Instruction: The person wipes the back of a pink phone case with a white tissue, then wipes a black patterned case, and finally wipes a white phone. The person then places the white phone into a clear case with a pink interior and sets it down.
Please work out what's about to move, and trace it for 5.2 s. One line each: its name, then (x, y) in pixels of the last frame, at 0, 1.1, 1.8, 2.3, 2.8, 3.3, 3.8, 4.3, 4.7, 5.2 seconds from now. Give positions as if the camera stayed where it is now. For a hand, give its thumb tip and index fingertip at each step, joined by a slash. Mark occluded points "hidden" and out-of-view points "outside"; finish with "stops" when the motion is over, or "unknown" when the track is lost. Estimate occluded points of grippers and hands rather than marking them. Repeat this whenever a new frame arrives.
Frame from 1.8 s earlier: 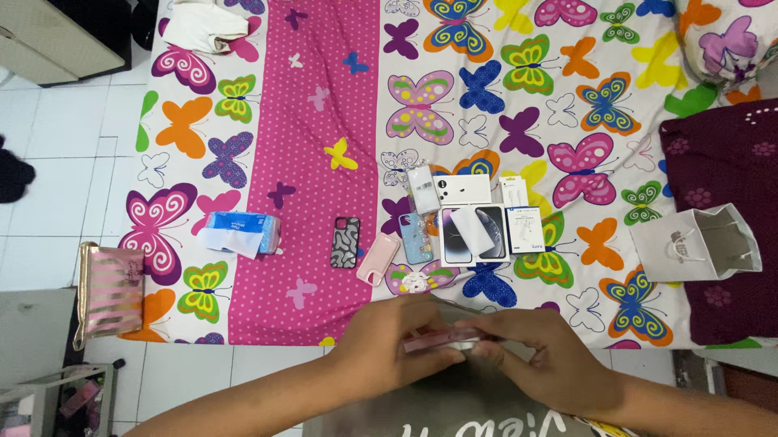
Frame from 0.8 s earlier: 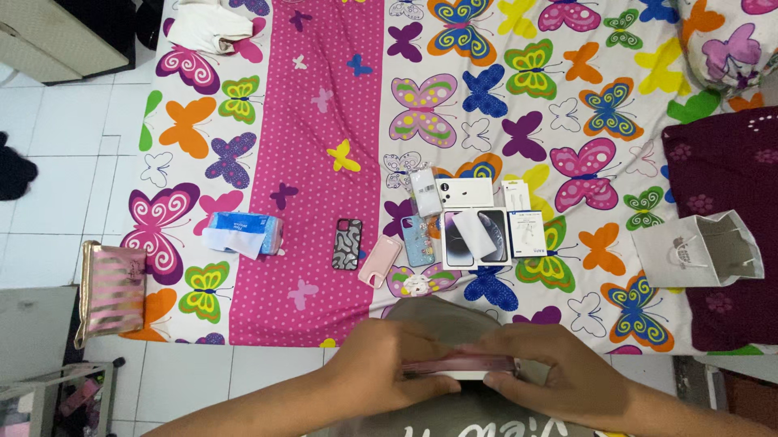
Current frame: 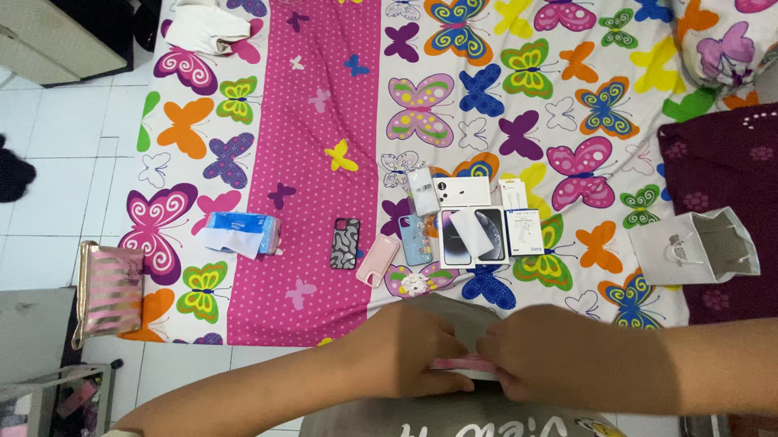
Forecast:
white phone: (468, 373) (461, 322) (464, 326) (409, 233) (386, 243) (382, 245) (402, 262) (415, 260) (438, 308) (428, 260)
clear phone case with pink stripe: (464, 363) (458, 307) (464, 309) (416, 226) (392, 240) (387, 241) (406, 258) (422, 254) (447, 305) (432, 257)
left hand: (464, 390)/(443, 369) (436, 335)/(439, 316) (433, 332)/(444, 308) (367, 224)/(409, 184) (369, 252)/(397, 184) (355, 258)/(392, 186) (425, 308)/(421, 198) (440, 308)/(435, 209) (441, 365)/(468, 301) (464, 335)/(433, 227)
right hand: (505, 377)/(498, 367) (483, 336)/(467, 305) (505, 322)/(473, 295) (451, 292)/(459, 256) (428, 314)/(434, 263) (421, 308)/(422, 261) (436, 343)/(435, 288) (455, 319)/(460, 282) (441, 274)/(438, 237) (426, 285)/(422, 222)

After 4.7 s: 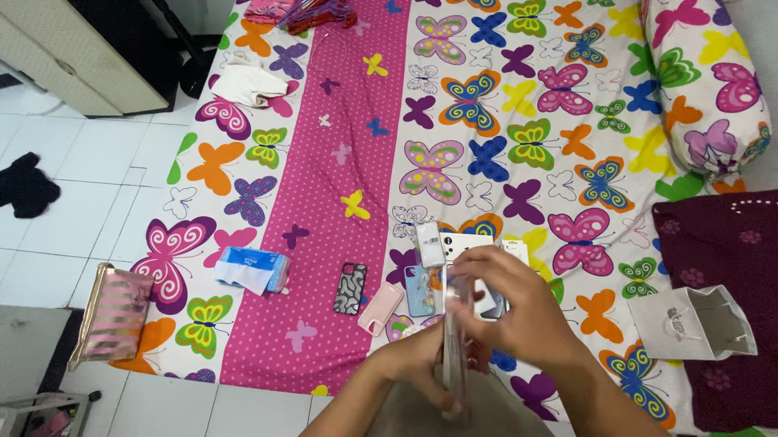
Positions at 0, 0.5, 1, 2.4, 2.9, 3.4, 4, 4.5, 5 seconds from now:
white phone: (450, 346) (443, 300) (447, 309) (469, 334) (477, 340) (452, 332) (434, 341) (408, 332) (398, 338)
clear phone case with pink stripe: (458, 344) (446, 298) (454, 301) (476, 337) (482, 344) (461, 335) (442, 348) (417, 333) (407, 337)
left hand: (448, 407)/(476, 345) (471, 380)/(447, 273) (464, 380)/(445, 274) (465, 398)/(457, 298) (465, 402)/(466, 305) (449, 387)/(467, 299) (408, 342)/(467, 347) (406, 319)/(425, 331) (392, 326)/(410, 337)
right hand: (457, 311)/(457, 277) (441, 321)/(444, 261) (450, 314)/(456, 270) (494, 343)/(482, 296) (507, 347)/(495, 307) (493, 319)/(484, 286) (477, 304)/(465, 284) (404, 373)/(427, 324) (398, 365)/(414, 339)

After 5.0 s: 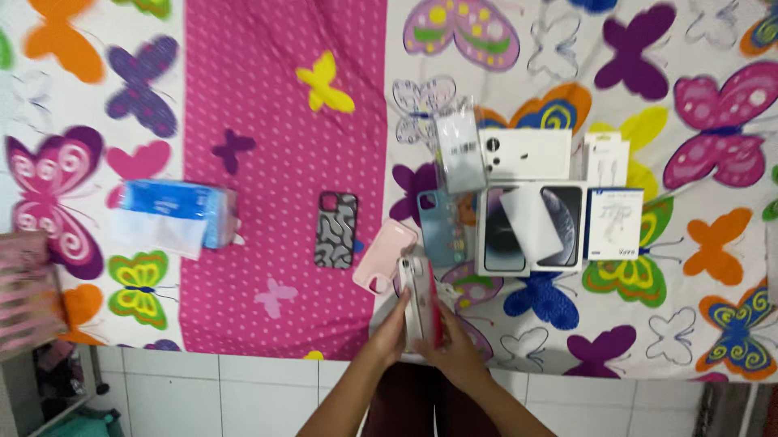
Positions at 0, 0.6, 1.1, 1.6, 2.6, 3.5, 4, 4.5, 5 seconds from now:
white phone: (415, 301) (405, 282) (395, 275) (396, 278) (454, 325) (528, 422) outside outside (558, 351)
clear phone case with pink stripe: (427, 301) (452, 278) (531, 241) (545, 238) stops
blue cartoon phone case: (442, 227) (442, 227) (442, 227) (444, 235) (461, 331) (537, 432) outside outside (565, 359)
left hand: (406, 288)/(431, 292) (406, 279)/(400, 280) (382, 266)/(393, 269) (367, 269)/(393, 269) (435, 317)/(461, 314) (477, 390)/(508, 341) (523, 399)/(550, 375) (507, 361)/(536, 346) (497, 366)/(524, 354)
right hand: (415, 344)/(436, 299) (452, 323)/(456, 291) (496, 277)/(524, 245) (422, 269)/(450, 247) (436, 390)/(483, 329) (579, 431)/(568, 378) (627, 400)/(569, 368) (621, 392)/(563, 370) (636, 381)/(554, 366)

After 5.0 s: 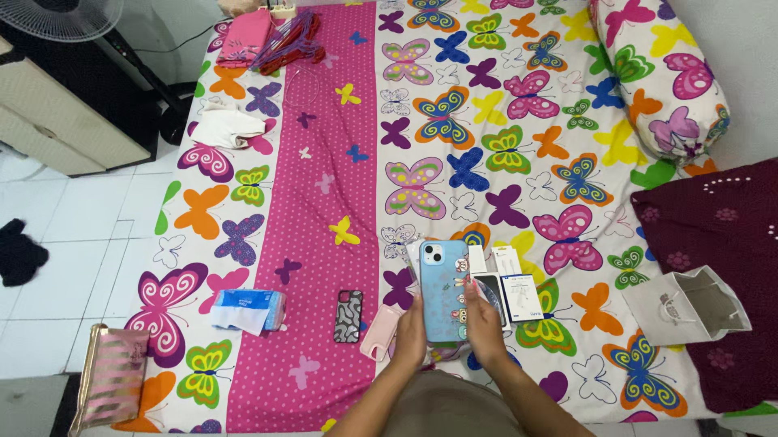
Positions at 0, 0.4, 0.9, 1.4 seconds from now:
white phone: (444, 291) (436, 290) (421, 302) (412, 305)
blue cartoon phone case: (445, 291) (437, 290) (422, 302) (413, 305)
left hand: (416, 293)/(437, 308) (414, 298)/(428, 316) (406, 307)/(414, 318) (395, 308)/(405, 320)
right hand: (469, 290)/(449, 307) (455, 297)/(461, 275) (432, 313)/(445, 285) (424, 314)/(434, 290)

